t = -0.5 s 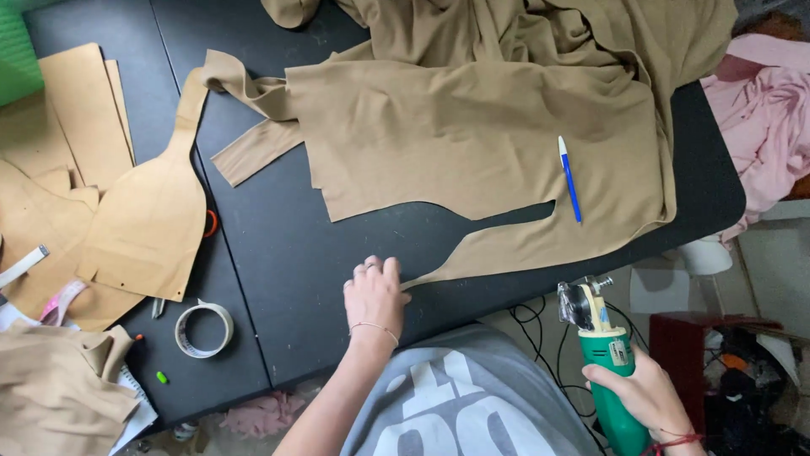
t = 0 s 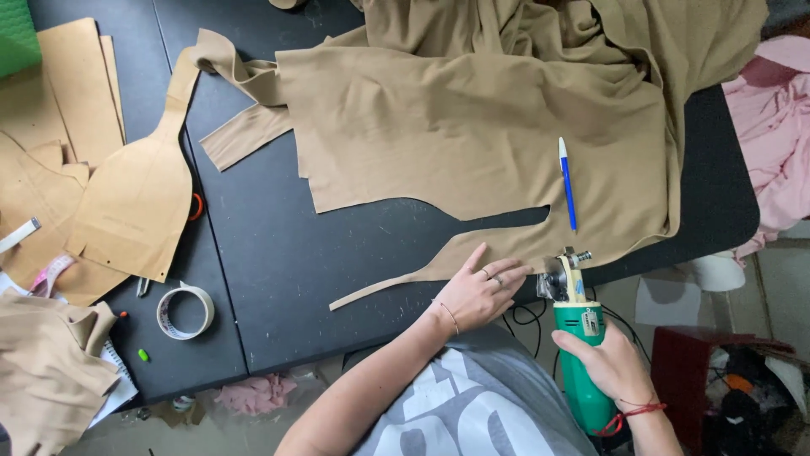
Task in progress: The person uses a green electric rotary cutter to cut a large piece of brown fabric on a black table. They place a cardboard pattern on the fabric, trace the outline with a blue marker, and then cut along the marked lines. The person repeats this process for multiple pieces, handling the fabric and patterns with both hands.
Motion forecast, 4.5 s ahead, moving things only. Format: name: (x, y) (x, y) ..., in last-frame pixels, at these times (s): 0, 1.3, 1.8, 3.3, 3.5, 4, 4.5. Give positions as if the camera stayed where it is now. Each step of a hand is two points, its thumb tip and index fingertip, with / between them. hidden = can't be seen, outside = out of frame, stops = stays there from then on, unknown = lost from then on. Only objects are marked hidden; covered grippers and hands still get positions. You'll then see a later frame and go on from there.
green electric rotary cutter: (580, 336) (435, 296) (351, 278) (16, 408) (16, 408) hidden hidden
small brown fabric scrap with a thin tail: (466, 251) (286, 375) outside hidden hidden hidden hidden
paddle-shaped cut brown fabric piece: (53, 370) (53, 370) (53, 370) (34, 385) (96, 373) (123, 334) (18, 369)
left hand: (514, 301)/(525, 280) (244, 430)/(275, 413) outside outside outside outside outside
right hand: (557, 332)/(571, 331) (454, 318)/(476, 269) (384, 291)/(391, 251) outside (79, 321)/(97, 347) (153, 330)/(156, 304) outside

